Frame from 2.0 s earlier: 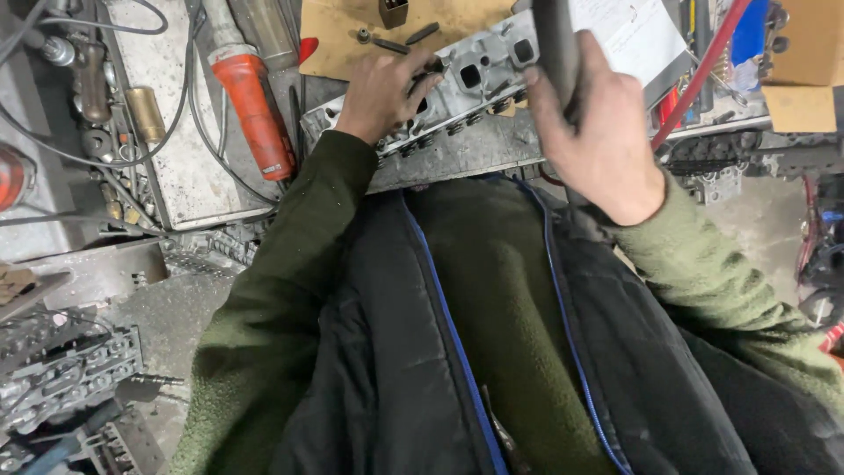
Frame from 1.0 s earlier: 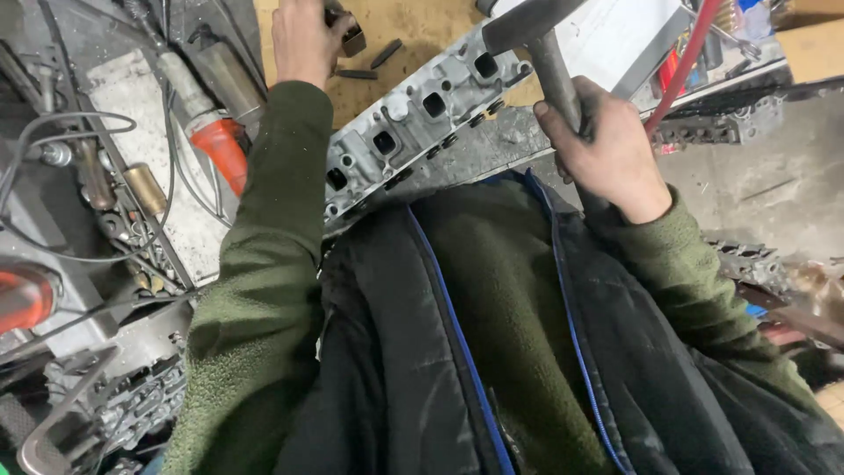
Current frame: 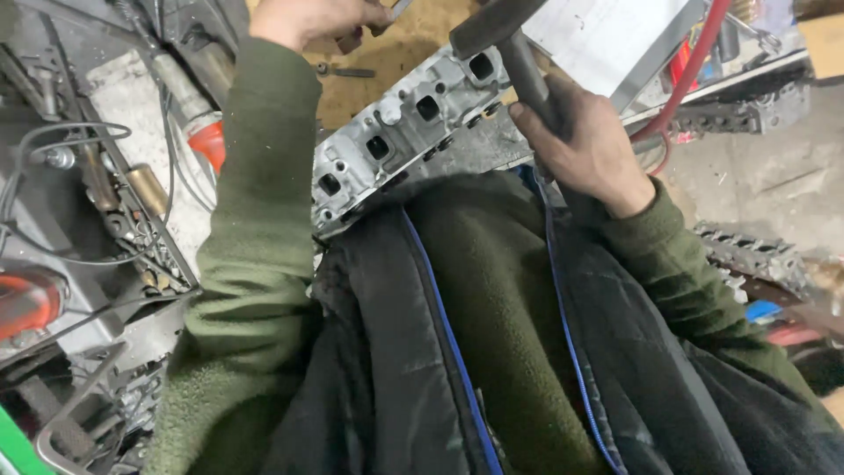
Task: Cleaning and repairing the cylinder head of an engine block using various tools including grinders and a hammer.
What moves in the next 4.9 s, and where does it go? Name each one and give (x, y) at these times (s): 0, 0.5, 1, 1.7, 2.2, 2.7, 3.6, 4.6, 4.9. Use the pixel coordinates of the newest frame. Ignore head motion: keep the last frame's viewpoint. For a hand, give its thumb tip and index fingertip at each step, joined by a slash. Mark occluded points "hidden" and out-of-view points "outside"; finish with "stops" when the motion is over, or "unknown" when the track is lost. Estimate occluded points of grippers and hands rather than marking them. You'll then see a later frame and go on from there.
steel hammer: (527, 79) (485, 110) (491, 107) (479, 103) (472, 100) (465, 105) (456, 114) (557, 89) (444, 116)
dark steel stamping punch: (396, 11) hidden hidden (371, 95) (383, 93) (385, 92) (383, 93) (386, 87) (378, 96)
right hand: (515, 116)/(531, 108) (482, 143)/(509, 141) (486, 139)/(511, 141) (473, 137)/(491, 123) (468, 136)/(485, 121) (462, 140)/(479, 122) (454, 147)/(475, 120) (505, 98)/(515, 79) (458, 143)/(480, 115)

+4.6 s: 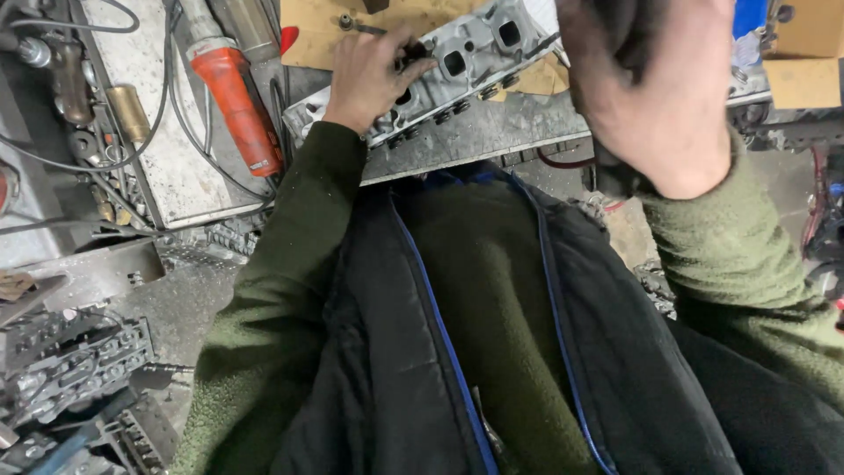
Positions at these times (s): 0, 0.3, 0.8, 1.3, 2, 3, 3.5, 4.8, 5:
steel hammer: (620, 26) (484, 70) (543, 67) (537, 62) (527, 63) (536, 66) (574, 59) stops
dark steel stamping punch: (417, 51) (409, 58) (416, 60) (418, 58) (418, 53) (400, 34) outside hidden hidden
dark steel stamping punch: (371, 29) (371, 29) (371, 29) (371, 29) (371, 29) (371, 29) (371, 29) (391, 46) outside
left hand: (435, 66)/(410, 48) (438, 73)/(419, 43) (438, 66)/(410, 54) (437, 67)/(411, 57) (441, 66)/(415, 55) (424, 38)/(404, 23) outside (383, 32)/(381, 40) (409, 24)/(407, 8)
right hand: (572, 28)/(579, 17) (493, 97)/(517, 75) (528, 85)/(546, 92) (520, 84)/(539, 78) (514, 88)/(530, 70) (526, 94)/(548, 88) (561, 89)/(578, 98) stops

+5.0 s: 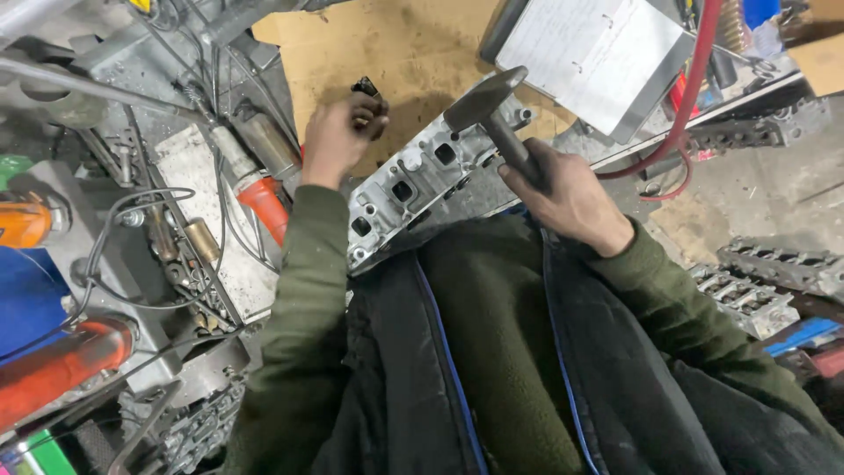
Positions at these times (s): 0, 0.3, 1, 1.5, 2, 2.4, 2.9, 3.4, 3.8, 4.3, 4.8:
steel hammer: (512, 145) (498, 152) (494, 165) (486, 168) (482, 170) (470, 164) (459, 164) (458, 164) stops
dark steel stamping punch: (365, 119) (396, 160) (398, 155) (398, 150) (400, 152) (395, 154) (394, 157) stops
left hand: (382, 130)/(378, 118) (409, 161)/(396, 146) (419, 158)/(403, 142) (421, 152)/(398, 142) (418, 153)/(402, 141) (415, 155)/(398, 142) (416, 157)/(403, 146) (418, 156)/(404, 147) (415, 156)/(402, 145) stops
right hand: (505, 174)/(527, 173) (495, 182)/(518, 179) (491, 193)/(510, 182) (482, 200)/(496, 179) (480, 200)/(495, 178) (468, 193)/(483, 174) (461, 191)/(476, 165) (461, 192)/(474, 163) stops

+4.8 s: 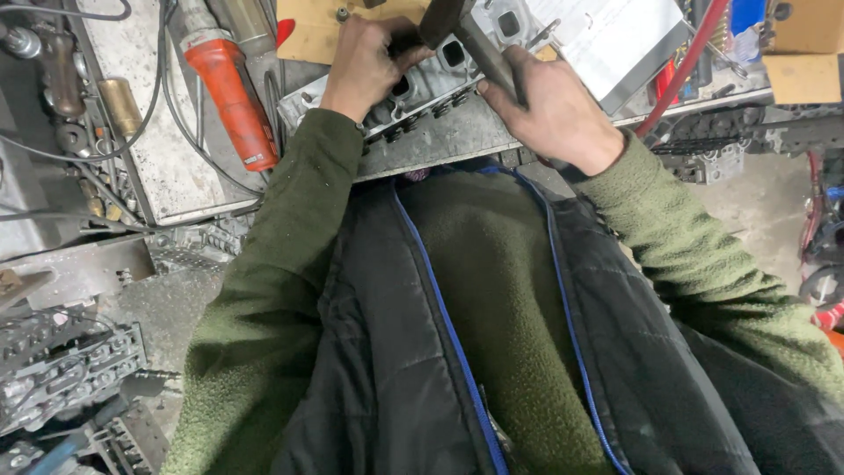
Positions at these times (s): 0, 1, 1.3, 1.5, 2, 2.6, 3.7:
steel hammer: (487, 57) (487, 56) (523, 33) (667, 46) (572, 40) (567, 44) (517, 46)
right hand: (484, 89)/(505, 65) (484, 87)/(505, 65) (509, 56)/(532, 43) (632, 17)/(650, 2) (555, 63)/(579, 58) (551, 59)/(567, 45) (500, 64)/(517, 35)

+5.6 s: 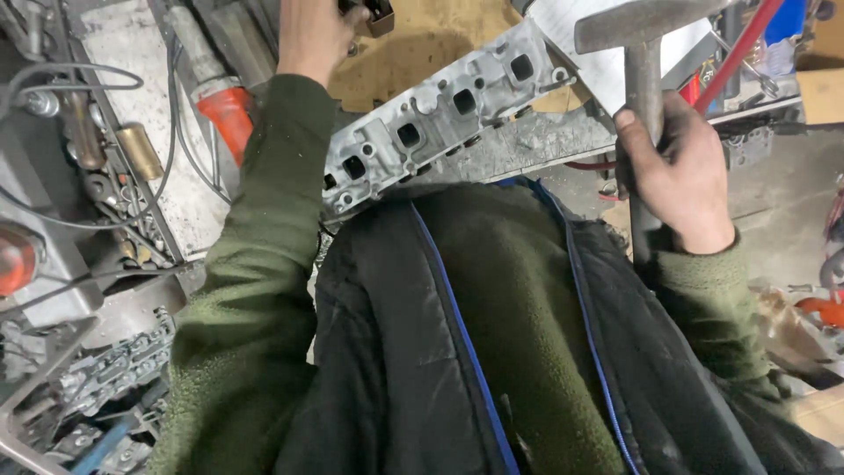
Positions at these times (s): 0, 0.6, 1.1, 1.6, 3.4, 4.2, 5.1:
steel hammer: (644, 92) (613, 48) (606, 41) (603, 44) outside (538, 71) (570, 28)
short gray steel punch: hidden hidden hidden hidden hidden (419, 29) outside
right hand: (625, 117)/(637, 117) (599, 74)/(603, 97) (592, 62)/(596, 88) (589, 65)/(597, 91) outside (533, 111)/(545, 108) (553, 68)/(561, 85)

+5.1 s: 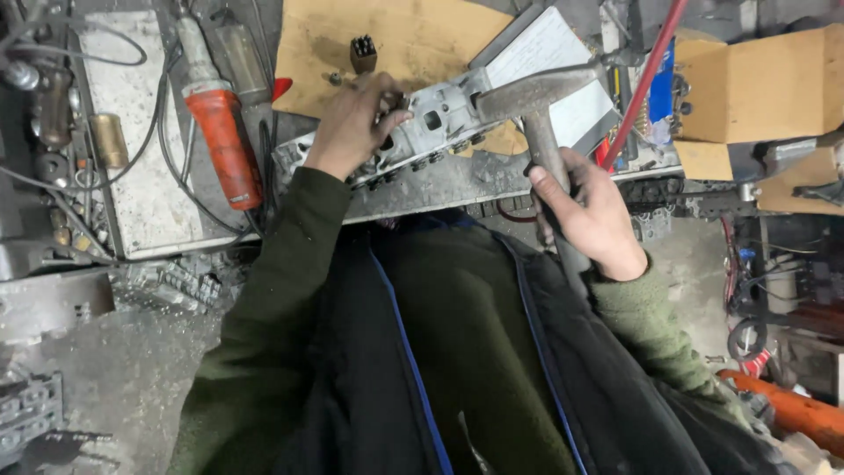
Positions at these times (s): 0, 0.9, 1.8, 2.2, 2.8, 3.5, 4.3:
steel hammer: (545, 148) (489, 131) (473, 147) (558, 139) (545, 169) (582, 162) (565, 215)
short gray steel punch: (393, 103) (408, 113) (406, 122) (378, 91) (388, 130) (390, 137) (383, 122)
left hand: (409, 116)/(391, 97) (421, 122)/(403, 104) (420, 130)/(401, 111) (393, 106)/(383, 88) (404, 143)/(383, 118) (396, 159)/(378, 126) (384, 125)/(387, 116)
right hand: (534, 172)/(538, 185) (489, 169)/(497, 147) (478, 168)/(503, 134) (538, 168)/(549, 164) (531, 182)/(537, 193) (560, 171)/(563, 182) (542, 224)/(541, 235)

